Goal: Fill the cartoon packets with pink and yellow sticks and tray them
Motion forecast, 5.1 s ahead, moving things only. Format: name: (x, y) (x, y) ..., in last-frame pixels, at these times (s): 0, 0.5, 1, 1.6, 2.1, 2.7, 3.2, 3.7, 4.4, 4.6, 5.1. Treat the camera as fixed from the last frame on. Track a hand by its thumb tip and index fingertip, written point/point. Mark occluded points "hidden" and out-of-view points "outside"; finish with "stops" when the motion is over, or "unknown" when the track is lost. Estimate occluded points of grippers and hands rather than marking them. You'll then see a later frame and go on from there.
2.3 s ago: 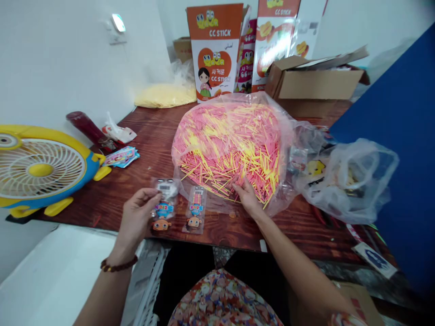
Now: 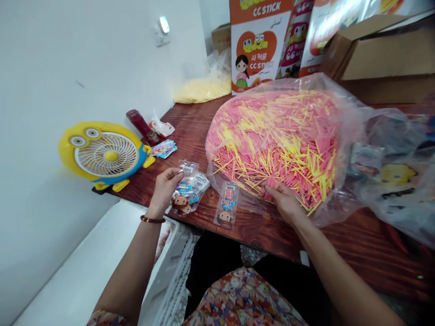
clear cartoon packet: (184, 187) (237, 227) (240, 237) (254, 226) (253, 225) (237, 210) (224, 208) (223, 206) (227, 203) stops
bunch of pink sticks: (271, 187) (250, 195) (253, 201) (280, 190) (269, 199) (249, 200) (236, 197) (227, 196) hidden hidden hidden
left hand: (189, 175)/(185, 177) (241, 210)/(237, 214) (242, 217)/(238, 223) (243, 217)/(241, 226) (245, 215)/(248, 220) (240, 201)/(242, 200) (229, 193)/(235, 192) (216, 195)/(217, 186) (191, 187)/(187, 183) (191, 187)/(188, 182) (186, 184)/(185, 182)
right hand: (264, 185)/(264, 186) (246, 198)/(245, 202) (249, 206)/(244, 206) (276, 183)/(272, 182) (264, 193)/(259, 192) (256, 201)/(248, 190) (248, 188)/(247, 191) (235, 188)/(235, 193) (266, 169)/(271, 167) (261, 171)/(266, 164) (262, 168)/(261, 168)

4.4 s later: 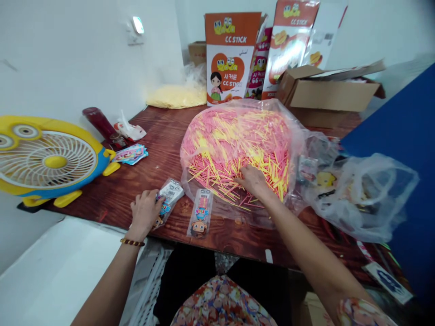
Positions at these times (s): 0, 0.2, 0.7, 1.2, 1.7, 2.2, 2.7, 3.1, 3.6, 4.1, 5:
clear cartoon packet: (167, 201) (166, 200) (160, 205) (154, 201) (192, 223) (203, 229) (207, 234) (208, 234) (214, 235) (215, 234) (225, 220)
bunch of pink and yellow sticks: hidden hidden hidden hidden (243, 164) (238, 192) (238, 192) (237, 192) (245, 197) (229, 203) (240, 201)
left hand: (162, 197)/(159, 192) (162, 196)/(160, 191) (156, 193)/(156, 192) (152, 191)/(149, 190) (184, 211)/(182, 208) (199, 216)/(195, 216) (209, 217)/(203, 218) (211, 218)/(206, 219) (226, 214)/(220, 217) (223, 217)/(218, 227) (222, 213)/(225, 217)
right hand: (237, 176)/(241, 174) (232, 178)/(237, 172) (233, 175)/(232, 175) (234, 172)/(234, 176) (238, 166)/(239, 167) (233, 193)/(231, 192) (234, 193)/(232, 195) (234, 192)/(231, 195) (240, 192)/(237, 193) (227, 208)/(225, 212) (236, 197)/(228, 196)

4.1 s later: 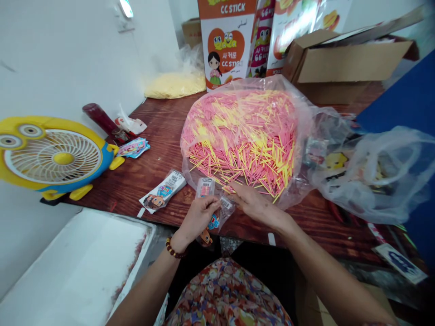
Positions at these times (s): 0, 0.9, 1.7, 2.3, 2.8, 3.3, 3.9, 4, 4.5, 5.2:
clear cartoon packet: (215, 219) (226, 206) (211, 183) (203, 208) (203, 200) stops
clear cartoon packet: (163, 192) (163, 192) (163, 192) (163, 192) (163, 192) (163, 192) (163, 192) (161, 184) (155, 189) (155, 186)
bunch of pink and yellow sticks: (228, 189) (238, 186) (214, 178) (203, 200) hidden hidden hidden hidden hidden hidden
left hand: (222, 202)/(218, 213) (221, 199)/(225, 203) (206, 181)/(212, 177) (195, 196)/(200, 196) (169, 187)/(168, 182) (165, 186)/(163, 181) (165, 184)/(163, 180) (164, 183)/(163, 180) (160, 181)/(161, 181) (164, 185)/(161, 182)
right hand: (226, 194)/(224, 198) (233, 181)/(226, 182) (224, 176)/(224, 179) (208, 189)/(211, 192) (228, 178)/(227, 180) (247, 162)/(252, 165) (241, 160)/(243, 157) (242, 159)/(243, 158) (244, 154)/(245, 158) (244, 167)/(244, 166)

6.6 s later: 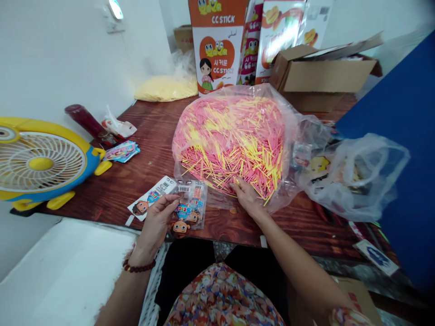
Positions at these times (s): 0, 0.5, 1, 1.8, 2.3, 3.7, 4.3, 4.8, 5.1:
clear cartoon packet: (182, 209) (184, 210) (190, 216) (206, 218) (207, 224) (217, 200) (206, 188) (200, 194) (203, 197)
bunch of pink and yellow sticks: (235, 182) (233, 184) (230, 185) (227, 187) (222, 191) (218, 191) (204, 184) (198, 190) (202, 189)
left hand: (181, 201)/(178, 198) (182, 201)/(179, 198) (190, 200)/(186, 199) (212, 201)/(209, 207) (214, 206)/(207, 217) (214, 195)/(217, 197) (194, 182)/(201, 180) (191, 181)/(198, 177) (204, 197)/(204, 194)
right hand: (231, 182)/(233, 188) (229, 186)/(226, 187) (228, 185)/(225, 190) (223, 189)/(220, 194) (221, 195)/(222, 200) (214, 178)/(207, 182) (213, 177)/(214, 173) (205, 181)/(210, 188) (208, 179)/(213, 186)

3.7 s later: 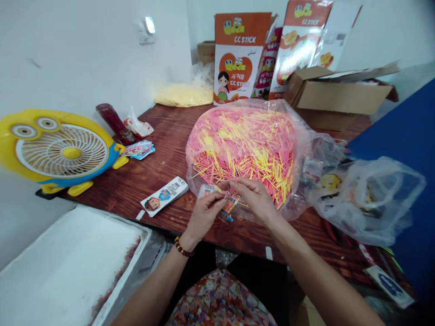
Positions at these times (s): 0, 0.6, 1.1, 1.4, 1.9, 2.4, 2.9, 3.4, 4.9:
clear cartoon packet: (228, 205) (220, 192) (214, 197) (215, 200) (211, 209) (204, 208) (197, 208) stops
clear cartoon packet: (164, 197) (164, 197) (164, 197) (164, 197) (164, 197) (164, 197) (164, 197) (172, 191) (185, 203)
bunch of pink and yellow sticks: (232, 196) (220, 188) (214, 193) (217, 192) (211, 201) hidden hidden hidden hidden
left hand: (227, 200)/(229, 202) (211, 185)/(216, 184) (208, 183)/(214, 181) (218, 200)/(217, 198) (211, 206)/(211, 206) (199, 205)/(197, 194) (168, 191)/(163, 185) (169, 191)/(165, 185) (184, 196)/(180, 194)
right hand: (230, 183)/(222, 186) (230, 182)/(230, 179) (221, 185)/(225, 192) (223, 184)/(227, 191) (212, 201)/(213, 204) (210, 196)/(216, 200) (240, 189)/(238, 180) (233, 179)/(233, 175) (233, 185)/(232, 185)

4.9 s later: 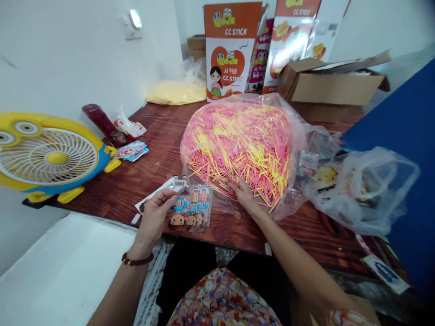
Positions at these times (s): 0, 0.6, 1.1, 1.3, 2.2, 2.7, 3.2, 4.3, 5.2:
clear cartoon packet: (179, 205) (200, 211) (215, 207) (233, 189) (227, 211) (230, 219) (235, 218) (210, 195) (197, 213)
bunch of pink and yellow sticks: (235, 181) (239, 180) (244, 178) (242, 180) (247, 181) (258, 181) (254, 190) (216, 185) (201, 200)
left hand: (180, 197)/(176, 195) (200, 199)/(196, 200) (219, 193)/(215, 195) (235, 177)/(231, 177) (232, 196)/(227, 199) (228, 206)/(223, 217) (232, 206)/(233, 214) (209, 182)/(212, 179) (204, 204)/(205, 203)
right hand: (230, 182)/(229, 183) (234, 181)/(234, 183) (239, 177)/(235, 179) (236, 183)/(235, 189) (242, 182)/(240, 186) (249, 181)/(247, 185) (252, 180)/(241, 182) (248, 159)/(237, 163) (202, 203)/(202, 202)

